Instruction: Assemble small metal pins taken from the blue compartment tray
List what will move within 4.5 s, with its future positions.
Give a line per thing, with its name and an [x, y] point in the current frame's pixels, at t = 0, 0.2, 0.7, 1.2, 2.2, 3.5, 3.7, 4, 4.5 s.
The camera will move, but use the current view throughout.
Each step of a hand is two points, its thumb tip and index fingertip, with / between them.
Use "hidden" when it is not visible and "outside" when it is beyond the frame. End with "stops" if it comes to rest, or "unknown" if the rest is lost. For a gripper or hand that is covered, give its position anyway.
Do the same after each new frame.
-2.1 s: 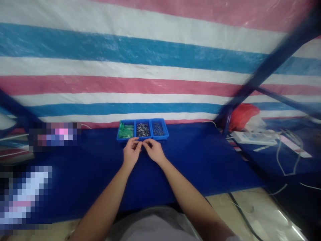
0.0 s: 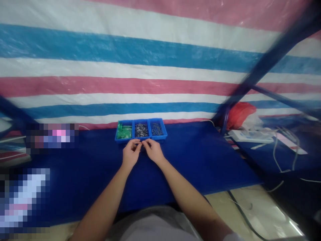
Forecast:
left hand: [141, 144]/[139, 141] [139, 142]/[138, 140] [141, 143]/[138, 140] [142, 144]/[138, 139] [140, 144]/[136, 137] [131, 141]/[133, 140] stops
right hand: [143, 142]/[142, 144] [142, 143]/[141, 142] [143, 142]/[141, 145] [143, 143]/[141, 141] [142, 142]/[142, 142] [138, 151]/[136, 148] [134, 158]/[133, 154] [132, 162]/[133, 157] [133, 163]/[133, 160]

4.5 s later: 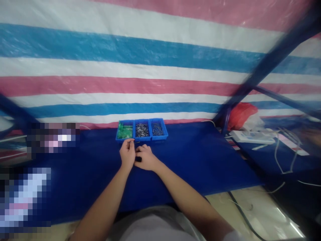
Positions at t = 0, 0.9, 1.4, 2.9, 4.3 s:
left hand: [133, 141]/[134, 140] [133, 141]/[134, 140] [139, 143]/[139, 140] [137, 141]/[136, 139] [140, 143]/[138, 139]
right hand: [133, 163]/[133, 159] [137, 153]/[138, 154] [142, 143]/[143, 142] stops

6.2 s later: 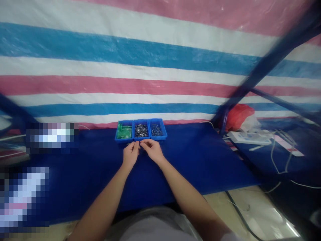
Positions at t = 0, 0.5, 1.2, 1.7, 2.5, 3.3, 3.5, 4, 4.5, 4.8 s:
right hand: [141, 143]/[140, 142] [141, 143]/[140, 142] [143, 141]/[142, 145] [141, 144]/[140, 143] [143, 141]/[142, 146] [142, 142]/[141, 142] [142, 142]/[142, 142] [144, 140]/[144, 140] [144, 140]/[144, 140] [151, 136]/[151, 136]

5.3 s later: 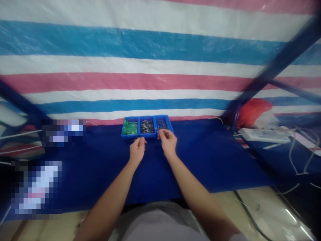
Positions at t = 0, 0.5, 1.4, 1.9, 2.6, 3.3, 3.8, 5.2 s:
small metal pin: hidden [138, 141] [143, 145] [147, 139] [146, 139] [146, 138] [144, 138] [144, 140]
left hand: [143, 138]/[146, 144] [123, 137]/[127, 138] [131, 137]/[134, 139] [144, 140]/[143, 138] [144, 139]/[142, 136] [144, 139]/[141, 136] [142, 138]/[141, 136] [141, 137]/[141, 136]
right hand: [159, 131]/[159, 129] [145, 146]/[140, 142] [147, 146]/[142, 147] [148, 139]/[148, 136] [148, 139]/[149, 135] [148, 139]/[148, 137] [146, 141]/[145, 139] [145, 142]/[145, 140]

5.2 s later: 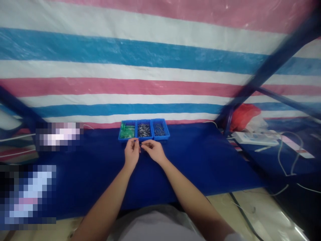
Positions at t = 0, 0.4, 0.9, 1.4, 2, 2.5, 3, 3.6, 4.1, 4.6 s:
left hand: [138, 141]/[138, 140] [140, 142]/[139, 140] [140, 141]/[139, 140] [143, 144]/[142, 140] [139, 142]/[140, 139] [140, 141]/[139, 138] [139, 141]/[139, 140] [137, 141]/[138, 140] [136, 141]/[137, 140] [123, 142]/[124, 140]
right hand: [142, 146]/[142, 144] [142, 145]/[142, 145] [142, 146]/[140, 146] [145, 142]/[145, 142] [144, 142]/[144, 142] [144, 142]/[144, 143] [144, 143]/[144, 143] [147, 140]/[147, 141] [145, 143]/[144, 138] [138, 157]/[133, 149]

